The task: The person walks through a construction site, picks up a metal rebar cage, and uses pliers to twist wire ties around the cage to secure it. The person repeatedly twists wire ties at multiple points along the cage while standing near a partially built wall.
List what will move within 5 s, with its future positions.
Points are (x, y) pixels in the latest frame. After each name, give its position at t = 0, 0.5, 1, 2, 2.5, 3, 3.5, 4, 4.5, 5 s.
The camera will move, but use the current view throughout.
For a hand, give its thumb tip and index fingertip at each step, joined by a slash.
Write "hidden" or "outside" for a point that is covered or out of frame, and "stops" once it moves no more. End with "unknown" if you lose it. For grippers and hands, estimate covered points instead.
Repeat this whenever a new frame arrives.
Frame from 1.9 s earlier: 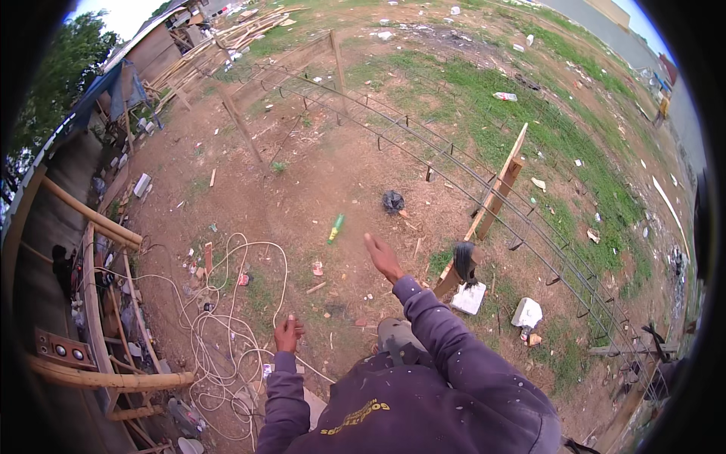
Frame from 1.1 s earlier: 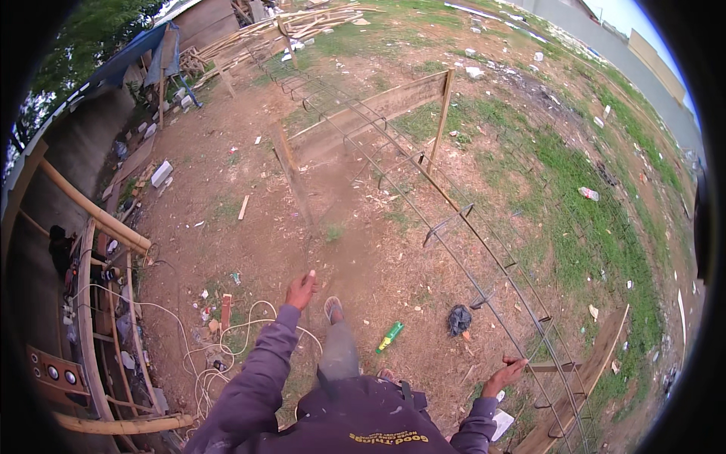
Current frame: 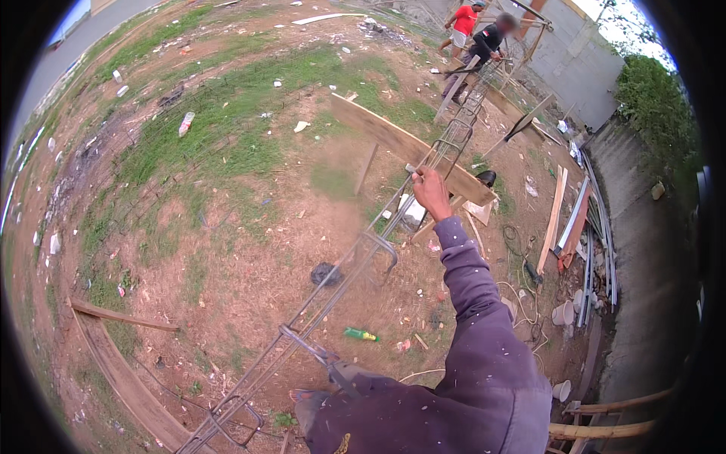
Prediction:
long steel rebar cage: (369, 244) (310, 268) (308, 272) (180, 444) (156, 363) (156, 363) (156, 363) (156, 363) (156, 363) hidden
left hand: (184, 433)/(173, 430) (134, 423)/(136, 419) (136, 423)/(149, 425) (167, 420)/(158, 423) outside unknown
right hand: (415, 176)/(419, 175) (368, 166)/(372, 175) (380, 184)/(389, 199) (308, 249)/(313, 224) outside outside unknown

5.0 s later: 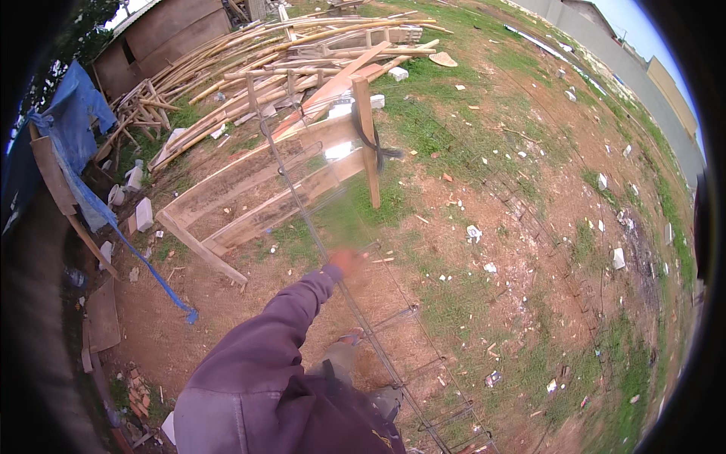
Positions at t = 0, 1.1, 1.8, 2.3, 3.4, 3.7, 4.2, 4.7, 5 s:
long steel rebar cage: (386, 318) (457, 449) (583, 409) stops
left hand: (365, 254)/(355, 257) (357, 266)/(347, 272) (476, 399)/(479, 389) outside unknown
right hand: (481, 451)/outside (454, 446)/outside outside outside unknown

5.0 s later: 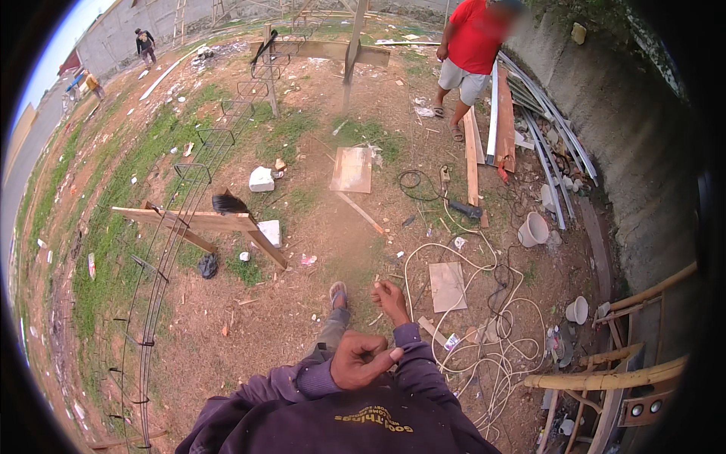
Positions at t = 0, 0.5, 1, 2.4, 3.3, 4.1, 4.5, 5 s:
left hand: (394, 349)/(369, 364) (392, 139)/(375, 146) (410, 64)/(398, 67) (388, 64)/(382, 68) (434, 16)/(431, 15) (429, 11)/(427, 13) outside outside
right hand: (376, 287)/(375, 289) (436, 322)/(434, 326) (416, 167)/(416, 172) (436, 128)/(436, 131) (445, 77)/(444, 79) (440, 40)/(440, 42) (424, 36)/(425, 38) (418, 30)/(418, 32)

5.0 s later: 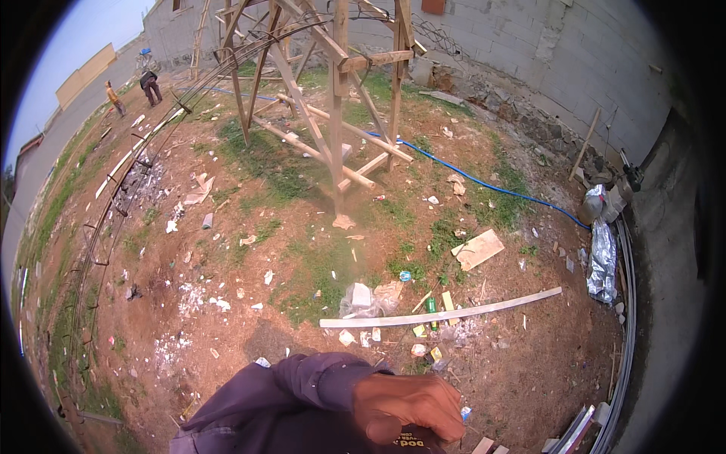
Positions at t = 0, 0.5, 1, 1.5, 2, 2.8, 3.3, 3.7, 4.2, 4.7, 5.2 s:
long steel rebar cage: (142, 153) (142, 153) (142, 153) (142, 153) (390, 25) (392, 20) (386, 19) (378, 6) (320, 14) (334, 15) (341, 15)
left hand: (337, 444)/(413, 443) (467, 142)/(469, 162) (354, 36)/(350, 39) (369, 24)/(364, 27) (349, 15)/(347, 15) (343, 19)/(338, 13) (342, 19)/(336, 16) (337, 14)/(332, 11) (331, 9)/(329, 4) (341, 13)/(334, 11) (337, 21)/(331, 14)
right hand: (418, 409)/(418, 410) (477, 228)/(475, 229) (446, 238)/(446, 242) (446, 94)/(442, 98) (435, 51)/(424, 55) (423, 30)/(420, 31) (422, 21)/(417, 21) outside outside (397, 7)/(392, 6) (404, 3)/(401, 1)

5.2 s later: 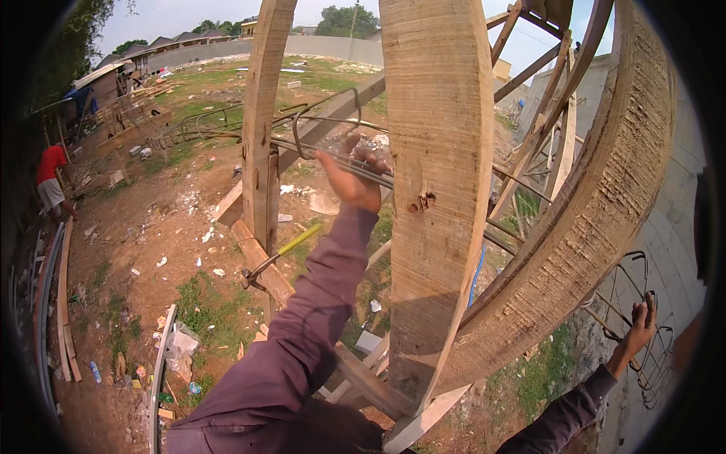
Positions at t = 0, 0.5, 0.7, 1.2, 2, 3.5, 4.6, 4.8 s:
long steel rebar cage: (340, 148) (536, 256) (542, 257) (376, 140) (425, 145) stops
pliers with yellow-green handles: (279, 253) (279, 253) (279, 253) (279, 253) (287, 256) outside outside outside
left hand: (312, 154)/(356, 138) (317, 145)/(335, 138) (329, 164)/(341, 159) (243, 200)/(258, 187) (187, 429)/(188, 428) (239, 235)/(252, 240) outside outside
right hand: (647, 303)/(651, 293) (627, 322)/(632, 311) (629, 322)/(633, 312) (643, 337)/(646, 333) (256, 285)/(258, 256) outside outside outside

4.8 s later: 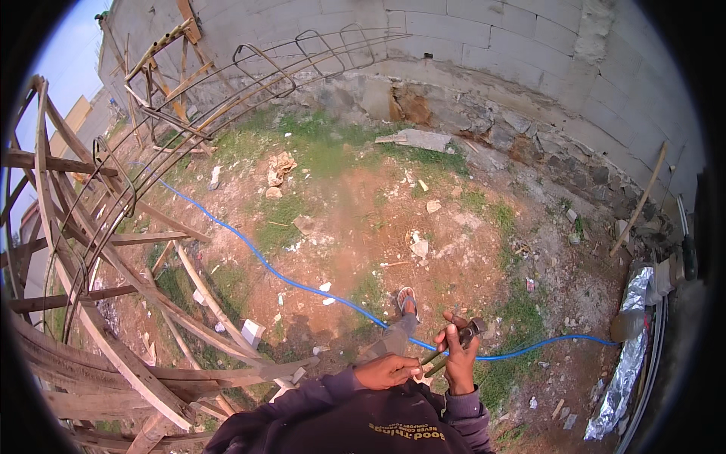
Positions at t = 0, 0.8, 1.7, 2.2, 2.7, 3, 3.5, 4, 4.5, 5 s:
long steel rebar cage: (142, 170) (142, 170) (302, 64) (289, 95) (263, 94) (277, 73) (254, 90) (256, 96) (301, 68) (312, 60)
pliers with yellow-green handles: (448, 350) (473, 130) (451, 79) (415, 64) (389, 63) (388, 64) (390, 70) (391, 73) (395, 65) (389, 67)
left hand: (418, 369)/(417, 378) (401, 118)/(403, 123) (360, 61)/(354, 57) (371, 86)/(363, 82) (372, 78)/(365, 73) (363, 62)/(358, 55) (350, 50)/(342, 44) (346, 46)/(342, 41) (351, 43)/(344, 34) (364, 37)/(351, 40)
right hand: (450, 324)/(444, 318) (466, 142)/(459, 151) (437, 86)/(436, 92) (398, 66)/(396, 73) (371, 60)/(369, 67) (370, 62)/(370, 68) (370, 64)/(369, 69) (372, 67)/(370, 71) (378, 66)/(376, 73) (374, 69)/(370, 76)

